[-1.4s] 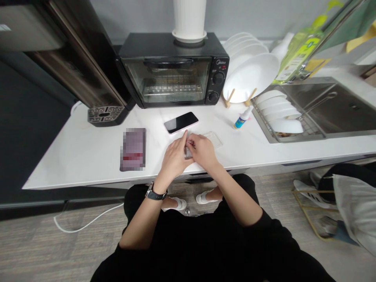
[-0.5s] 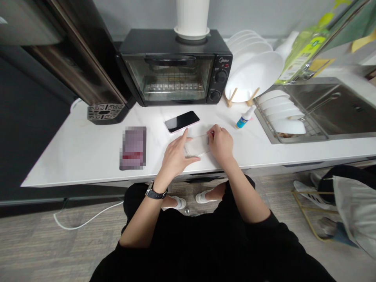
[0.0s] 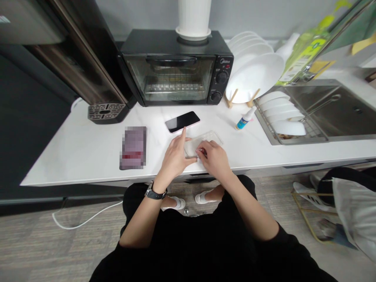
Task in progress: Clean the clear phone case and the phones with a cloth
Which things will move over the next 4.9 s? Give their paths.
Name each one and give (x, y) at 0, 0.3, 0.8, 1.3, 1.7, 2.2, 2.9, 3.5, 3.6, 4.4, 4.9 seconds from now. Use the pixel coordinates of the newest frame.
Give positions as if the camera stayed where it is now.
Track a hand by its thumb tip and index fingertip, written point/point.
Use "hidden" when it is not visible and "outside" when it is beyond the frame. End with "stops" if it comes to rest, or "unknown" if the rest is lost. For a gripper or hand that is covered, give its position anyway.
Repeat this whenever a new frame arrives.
light gray cleaning cloth: (199, 154) (215, 145) (192, 146) (211, 151) (212, 140) (192, 151) (196, 146) (215, 147) (215, 142) (209, 148) (188, 152)
right hand: (198, 150)/(197, 152) (215, 141)/(214, 143) (196, 137)/(194, 139) (210, 146)/(209, 148) (214, 132)/(212, 134) (194, 150)/(194, 152) (199, 137)/(198, 138) (214, 140)/(214, 142) (216, 136)/(215, 137) (206, 144)/(206, 145) (188, 148)/(188, 149)

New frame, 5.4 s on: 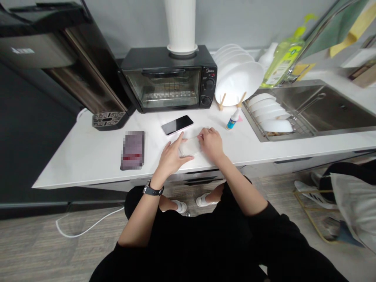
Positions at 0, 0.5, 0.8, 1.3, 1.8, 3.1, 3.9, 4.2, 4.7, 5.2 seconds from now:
pink smartphone: (177, 125) (177, 125) (177, 125) (181, 123) (187, 122) (183, 118) (185, 115) (183, 118) (190, 127) (190, 128)
light gray cleaning cloth: (200, 140) (201, 138) (218, 135) (218, 144) (211, 128) (189, 122) (179, 131) (189, 116) (195, 107) (177, 128)
left hand: (191, 157)/(185, 131) (190, 156)/(184, 134) (187, 159)/(184, 145) (183, 130)/(175, 115) (191, 122)/(187, 114) (179, 110)/(189, 111) (180, 109)/(189, 111) (178, 108)/(189, 109) (187, 115)/(201, 120) unknown
right hand: (199, 137)/(199, 136) (206, 123)/(207, 130) (221, 123)/(219, 128) (215, 129)/(213, 134) (211, 117)/(211, 122) (188, 121)/(185, 122) (179, 130)/(180, 133) (187, 118)/(190, 121) (195, 108)/(197, 113) (179, 132)/(180, 132)

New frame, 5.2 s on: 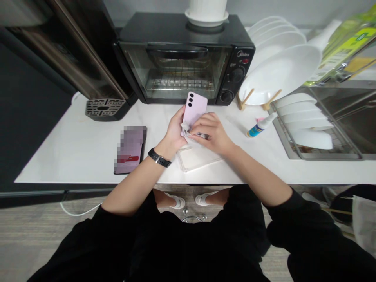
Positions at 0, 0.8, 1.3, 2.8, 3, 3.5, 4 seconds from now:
pink smartphone: (202, 130) (202, 132) (190, 112) (193, 112) (195, 115) (202, 132) hidden
light gray cleaning cloth: (187, 132) (211, 107) (191, 127) (188, 128) (204, 113) (218, 103) (186, 132)
right hand: (188, 137)/(190, 136) (208, 111)/(209, 116) (190, 134)/(191, 134) (190, 135)/(189, 134) (200, 120)/(200, 122) (215, 106)/(212, 111) (188, 140)/(188, 138)

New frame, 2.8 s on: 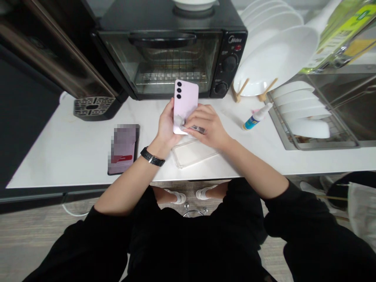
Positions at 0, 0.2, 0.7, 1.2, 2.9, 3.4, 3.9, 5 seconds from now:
pink smartphone: (186, 107) (188, 110) (196, 127) hidden (187, 112) (196, 127) (186, 109) (189, 109)
light gray cleaning cloth: (181, 124) (197, 107) (210, 95) (179, 128) (198, 111) (208, 98) (182, 124) (181, 123)
left hand: (174, 99)/(186, 91) (178, 99)/(192, 94) (194, 111)/(207, 113) unknown
right hand: (182, 131)/(183, 130) (192, 115)/(194, 117) (207, 99)/(205, 104) (180, 136)/(181, 135) (190, 118)/(196, 121) (203, 105)/(201, 108) (183, 134)/(186, 134) (184, 133)/(186, 132)

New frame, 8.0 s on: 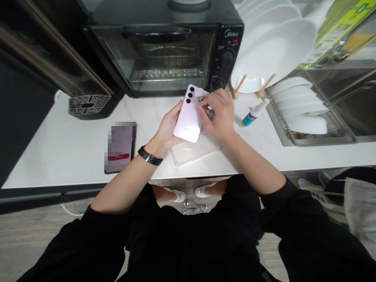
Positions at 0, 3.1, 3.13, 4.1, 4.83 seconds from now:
pink smartphone: (191, 114) (188, 107) (188, 107) (191, 107) (195, 123)
light gray cleaning cloth: (202, 103) (180, 118) (179, 118) (183, 113) (207, 97)
right hand: (193, 110)/(196, 111) (178, 129)/(182, 129) (178, 130)/(182, 129) (181, 124)/(184, 123) (204, 95)/(205, 99)

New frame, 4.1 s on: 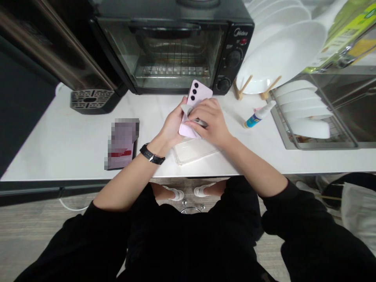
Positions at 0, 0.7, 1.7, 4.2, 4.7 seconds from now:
pink smartphone: (196, 106) (199, 122) (190, 121) (188, 122) (186, 122)
light gray cleaning cloth: (187, 111) (213, 96) (200, 98) stops
left hand: (186, 97)/(199, 95) (197, 102)/(213, 106) (196, 108)/(202, 107) (195, 106)/(202, 109) (193, 104)/(201, 107)
right hand: (185, 122)/(188, 122) (211, 94)/(211, 99) (202, 102)/(198, 101) (202, 104)/(196, 102) (198, 107)/(192, 105)

